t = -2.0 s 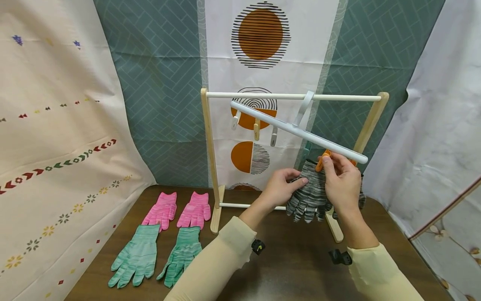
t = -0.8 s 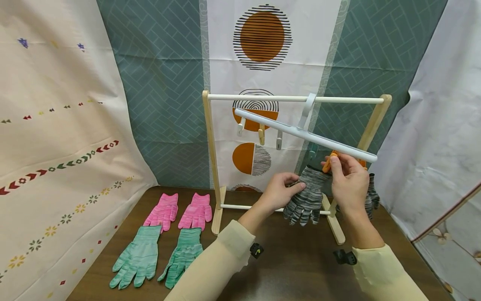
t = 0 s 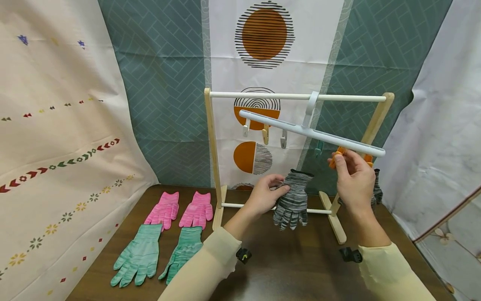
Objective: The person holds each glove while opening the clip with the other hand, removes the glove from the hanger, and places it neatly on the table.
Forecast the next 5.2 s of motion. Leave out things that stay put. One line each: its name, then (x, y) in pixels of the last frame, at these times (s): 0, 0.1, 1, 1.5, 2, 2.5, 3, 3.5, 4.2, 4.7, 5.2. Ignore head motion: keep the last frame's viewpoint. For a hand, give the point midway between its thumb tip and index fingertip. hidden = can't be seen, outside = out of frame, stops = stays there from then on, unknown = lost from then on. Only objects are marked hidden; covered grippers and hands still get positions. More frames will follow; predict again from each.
grey striped knit glove: (293, 200) (290, 200) (270, 207) (259, 212) (244, 224) (238, 233) (233, 241) (232, 245) (230, 251) stops
left hand: (286, 184) (283, 185) (262, 191) (251, 196) (238, 207) (231, 215) (227, 222) (225, 227) (222, 234) (218, 231) (216, 227)
right hand: (335, 152) (335, 151) (339, 149) (339, 151) (338, 156) (338, 161) (332, 169) (326, 177) (321, 188) (327, 189) (334, 188)

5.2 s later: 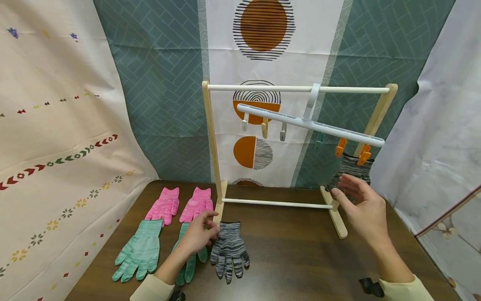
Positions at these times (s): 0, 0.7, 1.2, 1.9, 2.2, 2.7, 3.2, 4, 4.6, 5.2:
grey striped knit glove: (352, 172) (352, 172) (352, 172) (352, 172) (352, 172) (352, 172) (346, 185) (334, 187) (323, 187) (320, 187)
pale blue clip hanger: (307, 123) (307, 123) (307, 123) (307, 123) (306, 123) (308, 124) (304, 125) (287, 124) (278, 123) (274, 124)
left hand: (216, 223) (218, 213) (220, 211) (227, 208) (231, 208) (238, 208) (249, 204) (275, 190) (297, 174) (308, 171)
right hand: (336, 183) (355, 177) (371, 169) (372, 157) (366, 155) (363, 155) (359, 154) (343, 154) (332, 154) (327, 154)

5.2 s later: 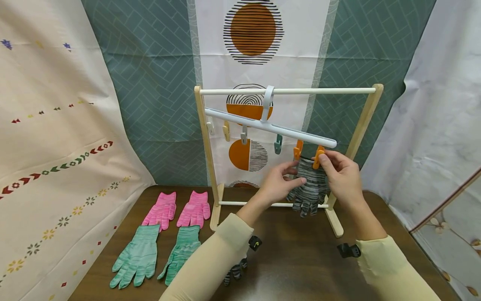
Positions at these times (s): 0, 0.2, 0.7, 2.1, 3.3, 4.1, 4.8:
grey striped knit glove: (310, 186) (309, 187) (307, 189) (298, 196) (282, 204) (274, 212) (269, 222)
left hand: (301, 171) (302, 172) (302, 174) (294, 180) (276, 187) (267, 194) (263, 203)
right hand: (319, 154) (318, 154) (318, 152) (318, 151) (322, 152) (323, 156) (321, 171)

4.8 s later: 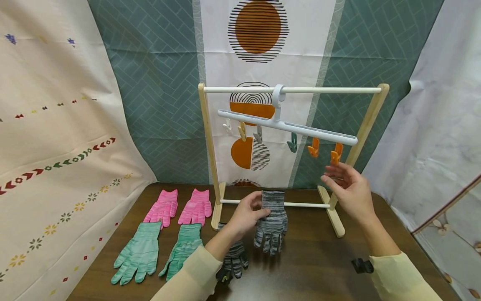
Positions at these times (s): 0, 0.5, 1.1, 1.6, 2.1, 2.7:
grey striped knit glove: (271, 221) (269, 229) (270, 242) (268, 248) (266, 249) (266, 252)
left hand: (266, 202) (265, 209) (266, 222) (263, 227) (261, 227) (258, 227)
right hand: (325, 171) (324, 181) (328, 190) (329, 195) (331, 199) (331, 199)

